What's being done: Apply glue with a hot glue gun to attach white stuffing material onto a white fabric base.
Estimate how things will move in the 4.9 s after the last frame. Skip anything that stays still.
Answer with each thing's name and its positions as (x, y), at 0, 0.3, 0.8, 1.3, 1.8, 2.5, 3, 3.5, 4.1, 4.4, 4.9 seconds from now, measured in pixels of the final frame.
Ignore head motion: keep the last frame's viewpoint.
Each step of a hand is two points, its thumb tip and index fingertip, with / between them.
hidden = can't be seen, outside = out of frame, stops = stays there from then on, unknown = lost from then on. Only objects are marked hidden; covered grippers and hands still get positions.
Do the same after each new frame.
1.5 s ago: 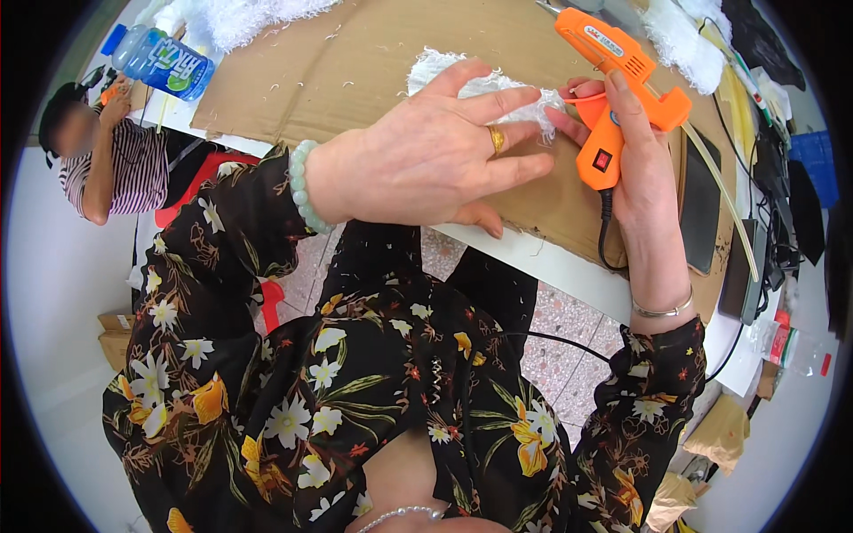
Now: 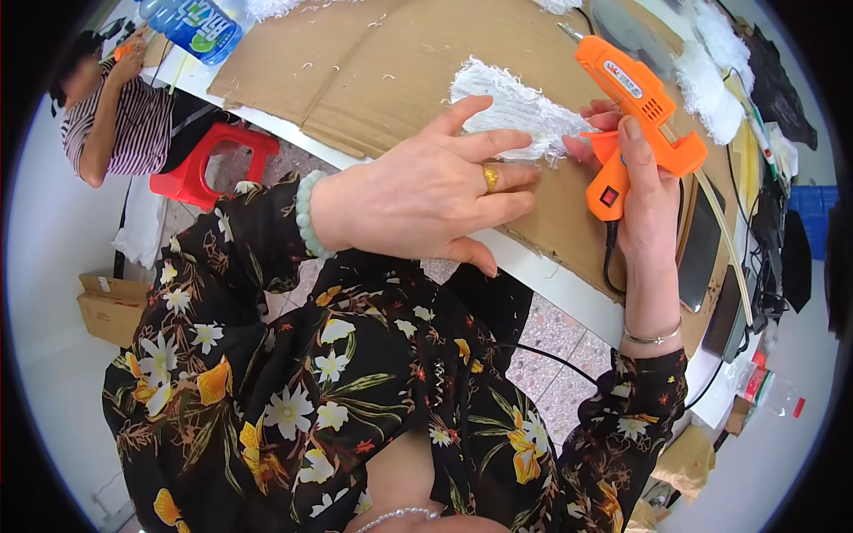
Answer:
orange hot glue gun: (634, 112) (636, 114) (652, 123) (639, 117) (668, 130) (658, 140) (686, 132) (677, 130) (649, 160) (639, 187) (664, 191)
white frayed fabric piece: (517, 116) (517, 116) (517, 116) (517, 116) (517, 116) (517, 116) (517, 116) (519, 122) (512, 136) (498, 140) (499, 138)
left hand: (489, 261)/(517, 199) (497, 242)/(537, 180) (512, 213)/(546, 150) (496, 251)/(533, 178) (517, 202)/(544, 128) (466, 80)/(474, 24) (477, 191)/(493, 158) (506, 178)/(524, 164) (463, 215)/(481, 183) (469, 235)/(484, 204) (487, 245)/(500, 210)
right hand: (633, 119)/(601, 118) (635, 120)/(602, 119) (648, 127)/(613, 120) (650, 135)/(609, 127) (672, 139)/(631, 130) (663, 143)/(623, 137) (691, 150)/(652, 139) (678, 150)/(650, 146) (660, 216)/(649, 179) (640, 254)/(641, 197) (665, 263)/(669, 199)

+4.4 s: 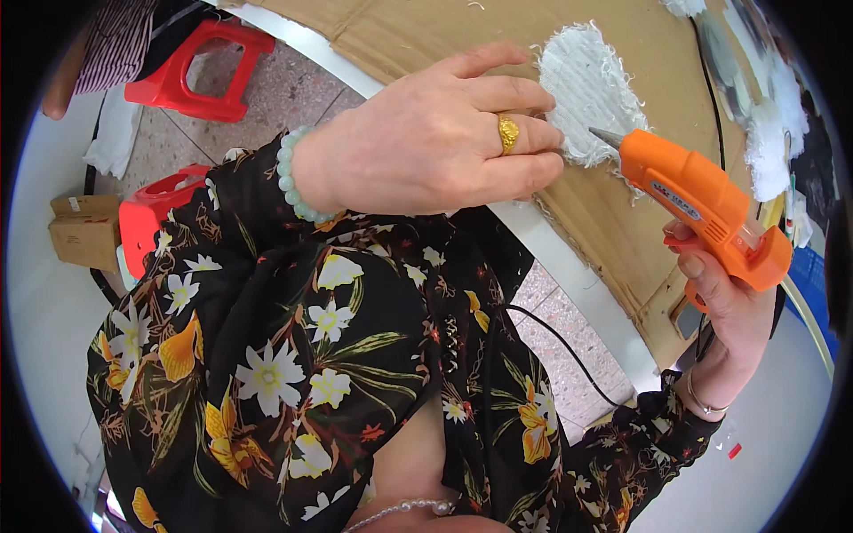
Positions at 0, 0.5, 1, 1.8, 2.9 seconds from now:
orange hot glue gun: (696, 200) (716, 215) (715, 223) (702, 221) (681, 194)
white frayed fabric piece: (592, 101) (604, 105) (608, 109) (606, 105) (598, 93)
left hand: (515, 185)/(545, 159) (539, 204)/(568, 173) (552, 214)/(570, 194) (550, 213)/(558, 191) (545, 200)/(563, 185)
right hand: (679, 263)/(692, 208) (697, 280)/(715, 222) (699, 281)/(718, 218) (692, 273)/(709, 215) (671, 244)/(690, 195)

